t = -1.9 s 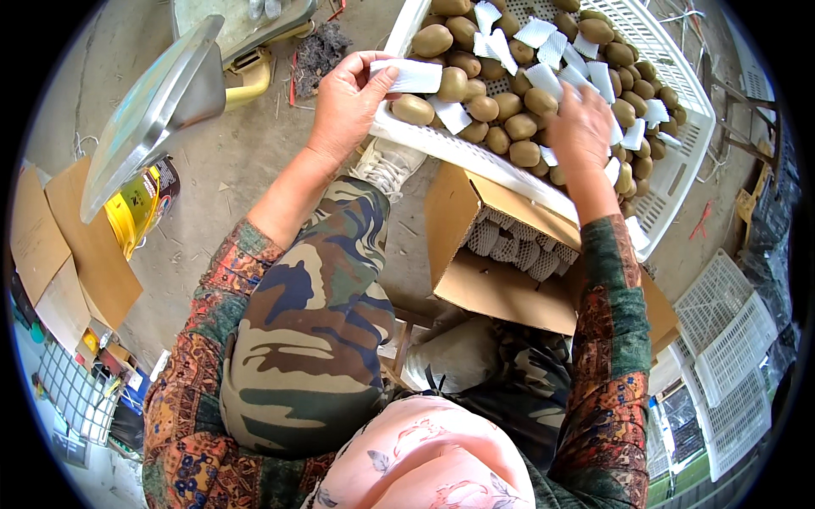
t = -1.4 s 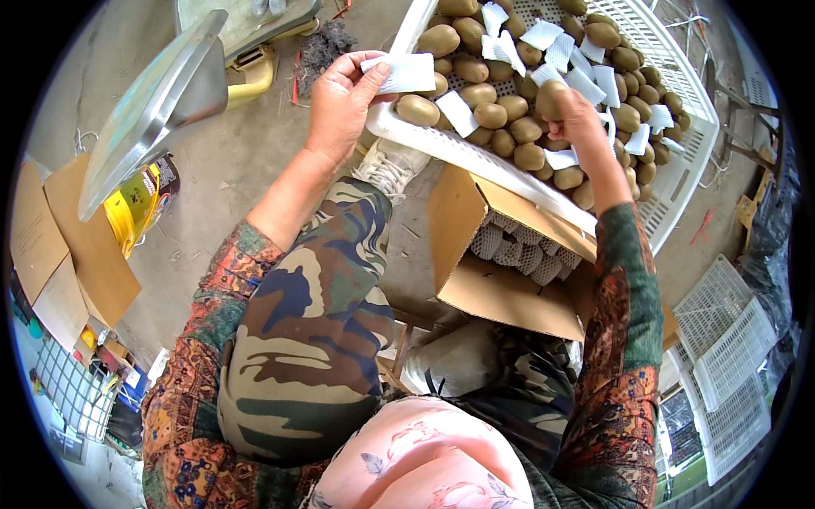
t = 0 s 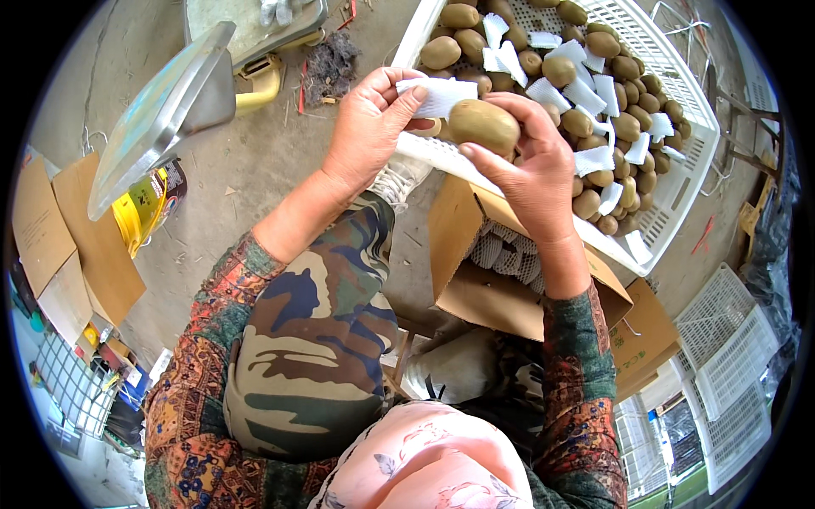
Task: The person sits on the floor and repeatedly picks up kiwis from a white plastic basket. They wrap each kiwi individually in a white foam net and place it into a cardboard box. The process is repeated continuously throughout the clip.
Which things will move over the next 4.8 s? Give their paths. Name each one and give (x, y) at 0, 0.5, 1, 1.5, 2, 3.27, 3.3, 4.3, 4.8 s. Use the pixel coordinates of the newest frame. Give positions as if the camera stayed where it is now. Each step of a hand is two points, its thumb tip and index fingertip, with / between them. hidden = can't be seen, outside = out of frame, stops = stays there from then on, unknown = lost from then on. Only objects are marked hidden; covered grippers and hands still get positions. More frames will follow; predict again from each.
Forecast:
brown kiwi: (483, 127) (489, 144) (522, 116) (586, 292) hidden hidden hidden hidden hidden
white foam net: (438, 97) (444, 115) (522, 113) (587, 290) hidden hidden hidden hidden hidden
brown kiwi: hidden hidden hidden hidden hidden (482, 121) (493, 123) (466, 163) (472, 160)
white foam net: (593, 160) (593, 160) (593, 160) (593, 160) (593, 160) (428, 153) (429, 145) (442, 110) (452, 119)
left hand: (422, 85)/(424, 80) (436, 92)/(472, 94) (545, 164)/(531, 64) (495, 146)/(505, 110) (459, 119)/(469, 100) (426, 149)/(428, 150) (427, 141)/(431, 142) (439, 108)/(449, 106) (437, 107)/(480, 117)
right hand: (465, 149)/(489, 105) (479, 171)/(492, 112) (531, 174)/(584, 132) (572, 291)/(579, 295) (550, 293)/(567, 287) (498, 99)/(466, 101) (506, 106)/(476, 101) (455, 191)/(479, 137) (473, 191)/(484, 126)

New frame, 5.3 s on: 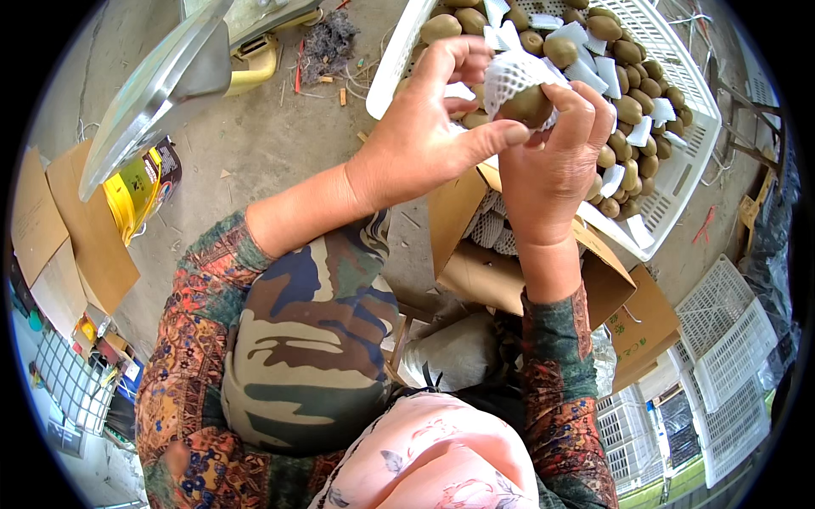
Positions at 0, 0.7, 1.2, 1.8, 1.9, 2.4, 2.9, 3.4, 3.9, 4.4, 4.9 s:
brown kiwi: (523, 99) (592, 264) hidden hidden hidden hidden hidden hidden hidden hidden hidden
white foam net: (513, 79) (589, 260) hidden hidden hidden hidden hidden hidden hidden hidden hidden
brown kiwi: hidden hidden hidden hidden hidden hidden (538, 109) (476, 132) (469, 133) (460, 139) (511, 104)
white foam net: (602, 110) (602, 110) (602, 110) (607, 108) (490, 100) (451, 115) (465, 95) (457, 99) (456, 99) (453, 101) (502, 86)
left hand: (509, 122)/(493, 70) (492, 218)/(524, 208) (501, 212)/(522, 206) (479, 145)/(485, 124) (470, 122)/(473, 98) (452, 125)/(450, 110) (447, 93)/(444, 98) (440, 95)/(433, 91) (440, 102)/(432, 94) (424, 73)/(454, 83) (492, 128)/(488, 70)
right hand: (510, 123)/(541, 87) (581, 265)/(589, 269) (582, 258)/(587, 237) (596, 112)/(599, 117) (527, 108)/(524, 110) (461, 72)/(485, 59) (529, 122)/(544, 98) (470, 159)/(492, 118) (461, 160)/(483, 116) (456, 167)/(470, 117) (487, 123)/(533, 95)

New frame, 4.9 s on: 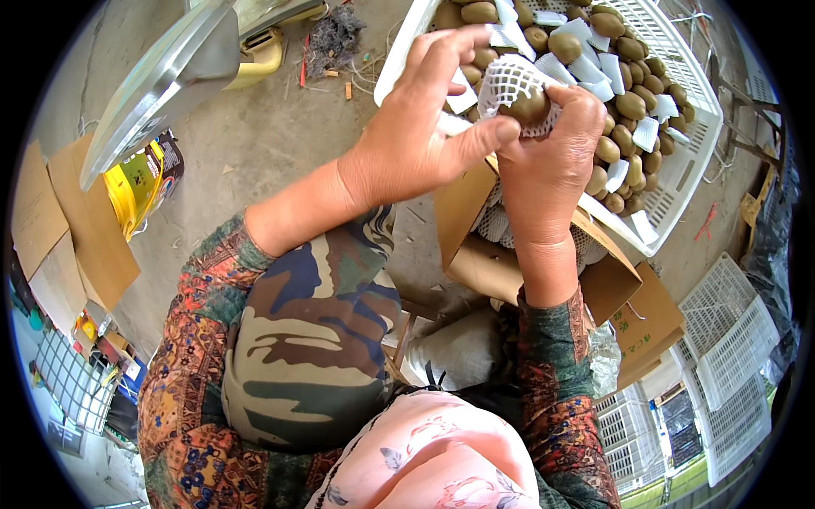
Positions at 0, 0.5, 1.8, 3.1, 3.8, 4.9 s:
brown kiwi: (522, 99) (502, 253) hidden hidden hidden hidden
white foam net: (512, 81) (509, 258) hidden hidden hidden hidden
brown kiwi: hidden hidden hidden (513, 460) outside (592, 314)
white foam net: (596, 90) hidden (582, 97) outside outside (596, 348)
left hand: (504, 123)/(499, 64) (483, 108)/(494, 61) (458, 122)/(465, 95) (346, 445)/(381, 395) outside/(407, 496) (507, 263)/(502, 240)
right hand: (497, 118)/(544, 90) (491, 253)/(509, 231) (588, 103)/(589, 95) (475, 488)/(550, 421) outside (614, 320)/(591, 295)

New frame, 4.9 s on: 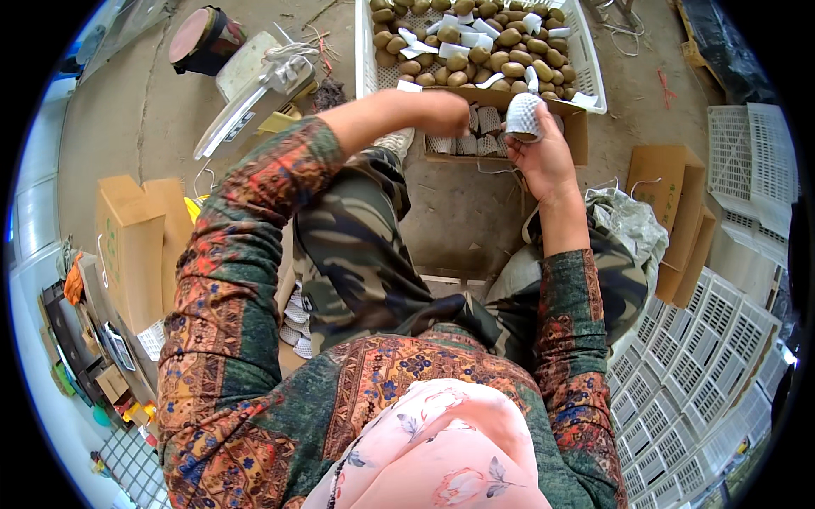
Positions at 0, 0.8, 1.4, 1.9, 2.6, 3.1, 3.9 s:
brown kiwi: hidden (416, 102) (416, 102) (405, 106) (407, 63) (400, 73) (407, 45)
white foam net: (409, 87) (409, 87) (378, 68) (361, 70) (386, 62) (388, 58) (403, 42)
left hand: (459, 137)/(453, 132) (427, 110)/(413, 130) (368, 65)/(367, 58) (362, 72)/(359, 73) (382, 63)/(389, 65) (372, 60)/(396, 64) (411, 62)/(393, 26)
right hand: (535, 107)/(514, 111) (438, 100)/(452, 106) (390, 82)/(384, 79) (413, 110)/(407, 106) (407, 70)/(407, 51) (401, 79)/(399, 63) (411, 50)/(425, 37)

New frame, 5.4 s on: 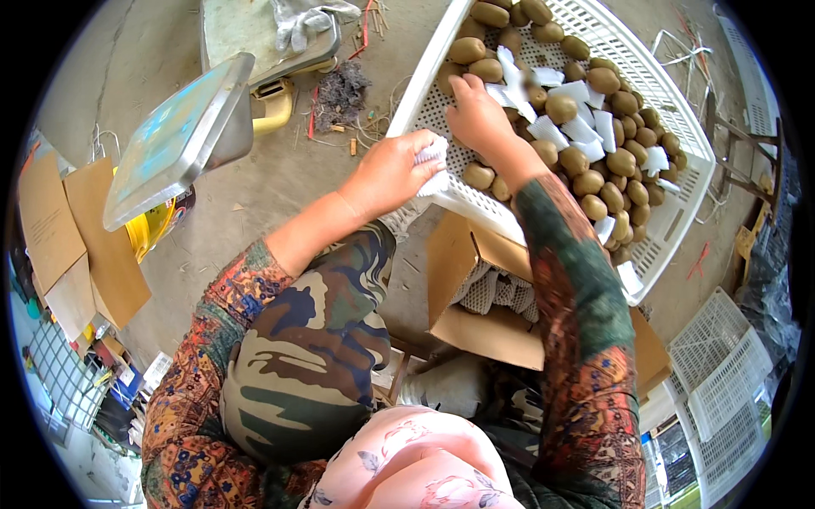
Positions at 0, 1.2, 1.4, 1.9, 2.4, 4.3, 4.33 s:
brown kiwi: (452, 80) (529, 176) (533, 182) (527, 190) (487, 173) hidden hidden
white foam net: (432, 165) (442, 161) (441, 163) (440, 162) (436, 155) (430, 194) (431, 193)
left hand: (444, 168)/(438, 155) (439, 143)/(449, 150) (436, 146)/(447, 153) (435, 143)/(447, 151) (451, 154)/(471, 138) (445, 200)/(451, 185) (444, 199)/(450, 183)
right hand: (451, 107)/(453, 87) (551, 182)/(531, 160) (562, 185)/(536, 161) (531, 204)/(534, 162) (498, 192)/(505, 152) (484, 72)/(493, 51) (486, 72)/(495, 51)

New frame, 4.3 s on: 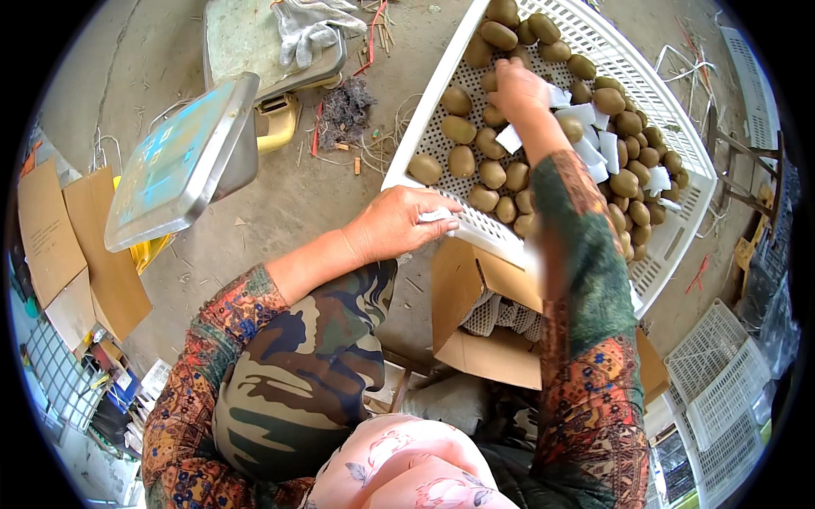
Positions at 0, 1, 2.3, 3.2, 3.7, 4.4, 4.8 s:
brown kiwi: (493, 83) (479, 180) (464, 218) (513, 217) (508, 340) hidden hidden
white foam net: (437, 218) (435, 184) (442, 177) (509, 195) (509, 337) hidden hidden
white foam net: (602, 256) (602, 256) (602, 256) (602, 256) (602, 256) (614, 254) (473, 190)
left hand: (450, 224)/(456, 207) (469, 202)/(473, 154) (434, 161)/(464, 141) (481, 229)/(472, 217) (518, 307)/(552, 249) (472, 208)/(483, 194) (472, 180)/(477, 170)
right hand: (493, 91)/(503, 70) (479, 205)/(489, 158) (450, 245)/(478, 191) (493, 213)/(540, 196) (509, 343)/(502, 316) (604, 253)/(607, 245) (496, 122)/(502, 133)

